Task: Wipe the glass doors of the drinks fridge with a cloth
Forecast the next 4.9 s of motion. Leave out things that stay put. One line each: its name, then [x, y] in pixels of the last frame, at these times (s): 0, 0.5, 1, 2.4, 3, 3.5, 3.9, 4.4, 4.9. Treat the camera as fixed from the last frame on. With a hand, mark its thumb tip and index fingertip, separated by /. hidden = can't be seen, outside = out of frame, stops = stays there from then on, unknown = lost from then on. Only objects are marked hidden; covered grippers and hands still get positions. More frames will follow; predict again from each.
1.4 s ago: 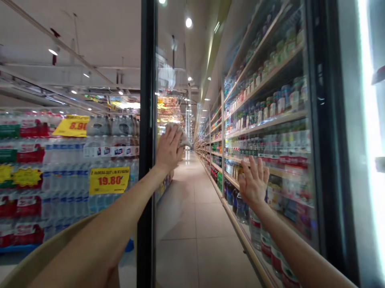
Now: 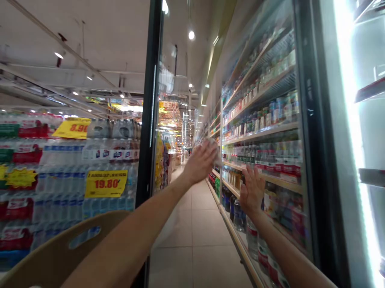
pale grey wiping cloth: [211, 154] [214, 170] [193, 179] [184, 165] [200, 158] [223, 153] [251, 170] [235, 187] [227, 201]
left hand: [212, 166]/[219, 154] [207, 173]/[216, 162] [186, 184]/[195, 173] [186, 176]/[191, 163] [183, 176]/[186, 160] [188, 177]/[189, 160] [188, 176]/[189, 160] [190, 205]/[193, 190] [190, 204]/[192, 190]
right hand: [243, 184]/[244, 169] [244, 184]/[244, 169] [243, 184]/[242, 170] [244, 184]/[244, 171] [198, 164]/[199, 152] [224, 163]/[223, 150] [243, 182]/[244, 169] [233, 201]/[232, 188] [233, 214]/[228, 201]

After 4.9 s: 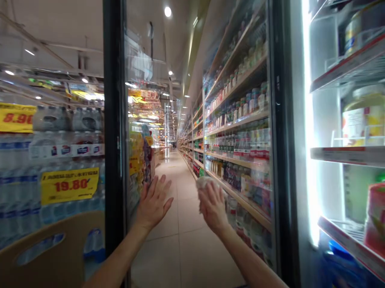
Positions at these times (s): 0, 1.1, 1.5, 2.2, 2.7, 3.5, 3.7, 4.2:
pale grey wiping cloth: [207, 188] [231, 196] [202, 203] [260, 178] [260, 166] [239, 163] [270, 150] [252, 149]
right hand: [212, 199]/[208, 188] [231, 208]/[228, 196] [209, 213]/[204, 201] [245, 187]/[252, 174] [246, 175]/[252, 162] [235, 171]/[238, 158] [257, 152]/[267, 144] [237, 157]/[244, 145]

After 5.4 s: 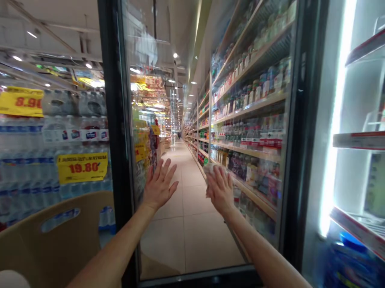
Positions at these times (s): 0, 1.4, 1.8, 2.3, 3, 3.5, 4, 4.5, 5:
pale grey wiping cloth: [214, 174] [196, 169] [174, 189] [162, 204] [224, 142] [219, 162] [227, 172] [239, 163] [214, 164]
left hand: [177, 180]/[176, 165] [176, 180]/[177, 165] [151, 195]/[154, 179] [145, 200]/[146, 183] [183, 176]/[182, 160] stops
right hand: [217, 183]/[215, 171] [204, 173]/[197, 161] [184, 194]/[172, 186] [161, 210]/[150, 204] [218, 165]/[214, 151] [213, 182]/[208, 170] [225, 185]/[222, 173] [241, 174]/[238, 162] [226, 170]/[218, 159]

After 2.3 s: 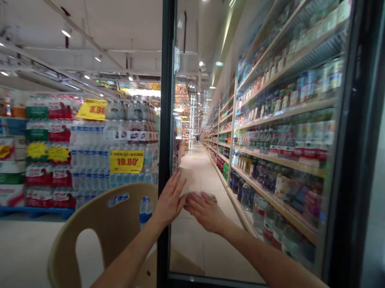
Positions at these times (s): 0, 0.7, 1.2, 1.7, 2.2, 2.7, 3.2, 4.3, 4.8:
pale grey wiping cloth: [196, 199] [259, 148] [252, 167] [260, 177] [273, 170] [246, 169] [257, 150] [302, 122] [299, 123]
left hand: [183, 193]/[187, 179] [216, 177]/[216, 162] [215, 175]/[215, 160] [214, 175]/[215, 160] [214, 175]/[215, 160] [214, 175]/[215, 160] [215, 173]/[213, 158] [213, 170]/[210, 154] [212, 171]/[208, 153]
right hand: [195, 205]/[186, 197] [251, 169]/[248, 156] [245, 186]/[241, 174] [257, 191]/[255, 178] [275, 182]/[273, 169] [258, 176]/[250, 164] [270, 155]/[265, 142] [301, 130]/[304, 113] [294, 131]/[297, 114]

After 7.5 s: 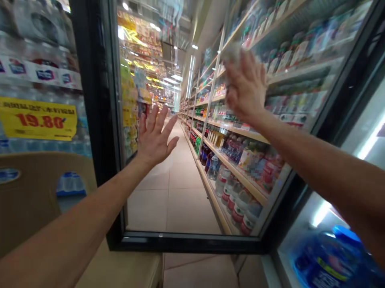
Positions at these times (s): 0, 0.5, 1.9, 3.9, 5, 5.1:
pale grey wiping cloth: [235, 58] [206, 91] outside [229, 45] [287, 1] [251, 56]
left hand: [178, 139]/[176, 117] [180, 136]/[179, 117] [173, 77]/[177, 54] [171, 84]/[180, 63] unknown
right hand: [235, 90]/[233, 67] [222, 93]/[215, 76] outside [248, 44]/[232, 35] [274, 68]/[262, 61] [259, 90]/[244, 84]

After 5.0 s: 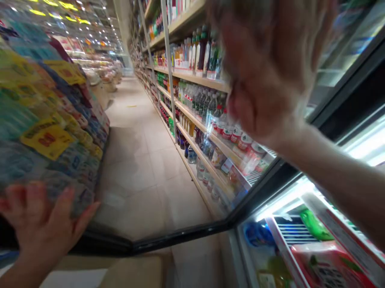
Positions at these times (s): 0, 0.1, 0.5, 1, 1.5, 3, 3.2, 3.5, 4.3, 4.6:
pale grey wiping cloth: [247, 28] [202, 100] outside hidden hidden hidden hidden hidden hidden hidden
right hand: [228, 148]/[214, 134] [213, 177]/[195, 173] unknown

